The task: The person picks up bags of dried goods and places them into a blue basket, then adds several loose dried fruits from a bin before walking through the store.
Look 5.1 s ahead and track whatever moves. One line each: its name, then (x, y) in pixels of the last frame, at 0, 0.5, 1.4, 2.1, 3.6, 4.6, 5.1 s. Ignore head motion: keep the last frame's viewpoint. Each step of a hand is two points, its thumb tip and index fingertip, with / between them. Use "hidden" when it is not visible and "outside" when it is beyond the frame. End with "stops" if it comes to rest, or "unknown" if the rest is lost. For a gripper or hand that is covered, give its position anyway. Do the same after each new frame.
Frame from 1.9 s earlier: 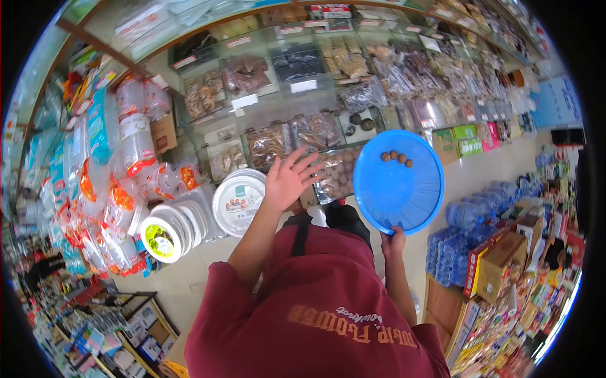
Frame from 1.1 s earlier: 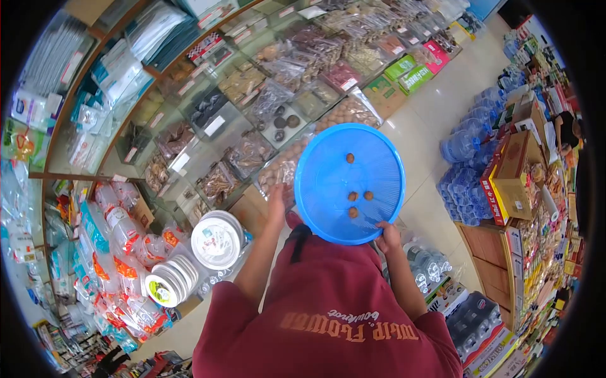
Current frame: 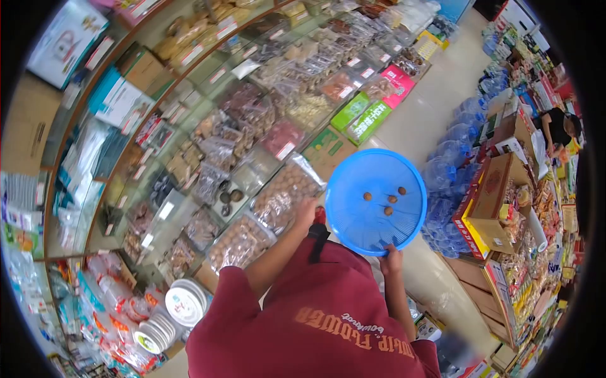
blue plastic basket: (376, 202) (400, 168) (421, 107) (415, 57) (386, 111) (313, 221) (291, 252)
left hand: (317, 195)/(320, 197) (323, 146)/(325, 149) (389, 118)/(389, 125) (403, 91)/(402, 95) (419, 175)/(419, 179) (387, 230)/(392, 229) (360, 249)/(364, 250)
right hand: (386, 247)/(390, 235) (409, 209)/(409, 202) (444, 135)/(440, 131) (443, 74)/(438, 71) (409, 89)/(398, 89) (328, 175)/(321, 180) (297, 208)/(288, 210)

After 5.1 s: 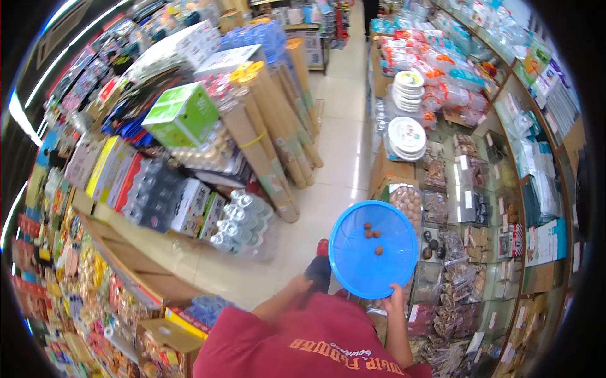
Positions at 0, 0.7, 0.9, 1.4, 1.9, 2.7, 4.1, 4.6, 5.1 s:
blue plastic basket: (373, 249) (383, 193) (395, 175) (378, 128) (407, 144) (383, 195) (347, 279) (334, 359) outside
left hand: (312, 282)/(306, 282) (317, 214)/(312, 215) (312, 218)/(307, 219) (311, 167)/(306, 169) (342, 147)/(338, 151) (334, 155)/(334, 156) (345, 202)/(348, 200) (356, 268)/(355, 265) (354, 296)/(356, 289)
right hand: (391, 286)/(394, 278) (395, 229)/(398, 225) (397, 208)/(400, 206) (396, 153)/(396, 153) (404, 171)/(407, 171) (346, 188)/(349, 195) (301, 273)/(308, 277) (302, 342)/(304, 345) outside

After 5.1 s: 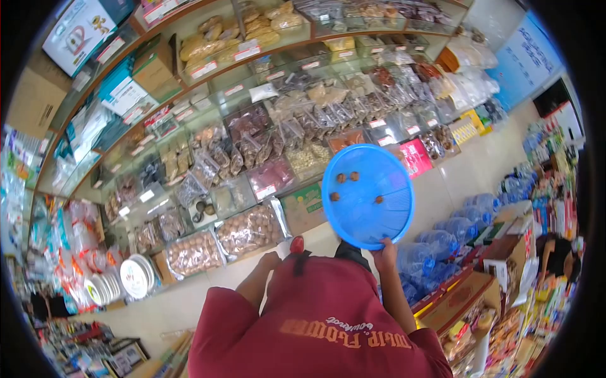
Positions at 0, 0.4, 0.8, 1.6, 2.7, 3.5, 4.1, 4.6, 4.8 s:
blue plastic basket: (368, 197) (366, 165) (328, 218) (243, 257) (167, 267) (166, 224) (165, 216) (179, 227) (179, 229)
left hand: (282, 262)/(276, 262) (307, 271)/(302, 272) (324, 297)/(322, 299) (297, 320)/(301, 320) (211, 320)/(215, 319) (189, 300)/(193, 300) (153, 264)/(155, 263) (141, 240)/(139, 229) (139, 238)/(135, 228)
right hand: (383, 239)/(382, 230) (389, 202)/(386, 197) (375, 214)/(367, 211) (285, 258)/(281, 247) (188, 250)/(186, 246) (189, 238)/(189, 231) (181, 238)/(184, 230) (188, 255)/(194, 247) (189, 258)/(193, 251)

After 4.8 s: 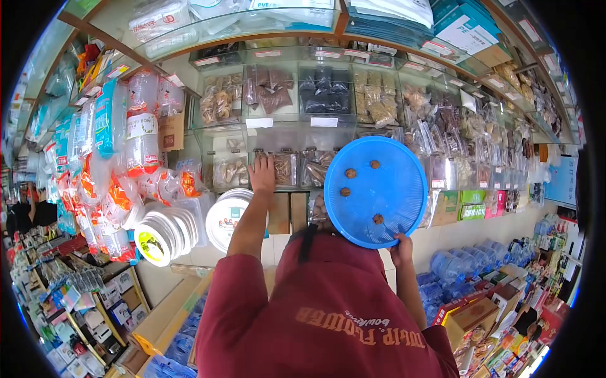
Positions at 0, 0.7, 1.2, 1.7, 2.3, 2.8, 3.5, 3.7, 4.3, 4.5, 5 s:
blue plastic basket: (376, 192) (362, 200) (382, 211) (411, 210) (443, 260) (427, 274) (463, 274) (473, 269) (485, 247) (501, 247) (499, 209)
small clear bag of brown dried goods: (278, 169) (295, 189) (382, 215) (414, 208) (437, 254) (429, 270) (458, 259) (471, 260) (480, 236) (498, 241) (495, 198)
left hand: (270, 171)/(270, 154) (301, 217)/(274, 196) (359, 249)/(352, 232) (360, 269)/(352, 256) (352, 276)/(351, 262) (356, 278)/(353, 268) (426, 267)/(427, 263) (446, 266)/(445, 262) (456, 227)/(455, 230) (470, 234)/(463, 234) (454, 237)/(447, 236)
right hand: (396, 236)/(393, 225) (391, 234)/(390, 227) (403, 246)/(402, 239) (414, 248)/(415, 242) (427, 291)/(428, 284) (419, 307)/(420, 301) (450, 302)/(451, 297) (460, 294)/(459, 289) (478, 277)/(477, 270) (491, 271)/(490, 267) (505, 236)/(502, 232)

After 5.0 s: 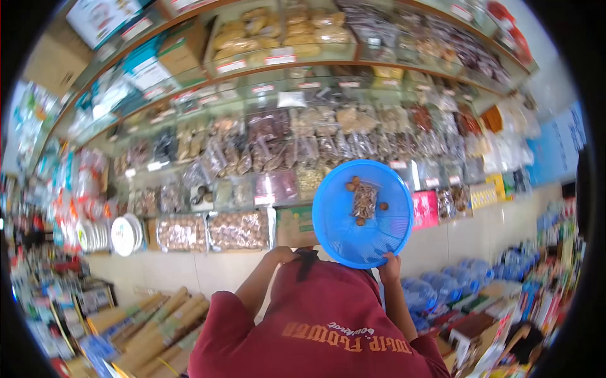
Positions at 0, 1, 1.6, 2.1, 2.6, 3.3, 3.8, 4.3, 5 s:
blue plastic basket: (363, 214) (319, 269) (227, 306) (219, 293) (151, 299) (144, 254) (131, 242) (140, 234) (242, 302)
small clear bag of brown dried goods: (365, 200) (308, 274) (231, 315) (214, 297) (153, 285) (148, 246) (128, 245) (135, 235) (240, 295)
left hand: (295, 258)/(291, 258) (315, 311)/(310, 300) (255, 331)/(249, 320) (230, 327)/(223, 318) (173, 325)/(169, 318) (153, 290)/(152, 281) (133, 277)/(134, 267) (133, 267)/(140, 254) (199, 303)/(208, 294)
right hand: (386, 253)/(384, 248) (363, 256)/(359, 252) (299, 260)/(302, 261) (247, 251)/(248, 254) (175, 243)/(183, 247) (155, 229)/(159, 235) (166, 235)/(174, 242) (215, 281)/(216, 279) (280, 335)/(274, 328)

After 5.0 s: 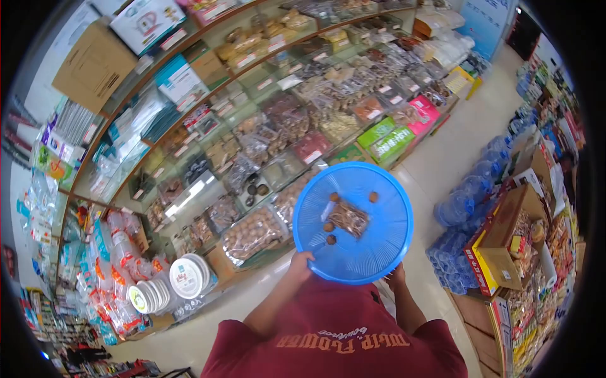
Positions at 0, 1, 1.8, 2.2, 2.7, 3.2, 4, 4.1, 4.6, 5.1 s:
blue plastic basket: (353, 223) (436, 143) (398, 102) (403, 105) (365, 132) (331, 152) (251, 212) (245, 212) (223, 246) (201, 273)
small clear bag of brown dried goods: (347, 217) (438, 156) (407, 108) (414, 107) (373, 131) (336, 154) (245, 217) (237, 214) (219, 256) (193, 278)
left hand: (313, 258)/(316, 246) (401, 149)/(405, 147) (401, 128)/(390, 125) (407, 122)/(393, 123) (383, 185)/(381, 183) (375, 239)/(374, 235) (304, 268)/(304, 262) (307, 267)/(307, 262) (276, 296)/(279, 290) (250, 327)/(253, 321)
right hand: (399, 258)/(388, 264) (472, 181)/(459, 176) (432, 97)/(425, 102) (431, 111)/(422, 110) (401, 135)/(393, 135) (364, 155)/(357, 158) (284, 195)/(277, 196) (275, 196)/(269, 195) (247, 226)/(244, 229) (222, 259)/(220, 258)

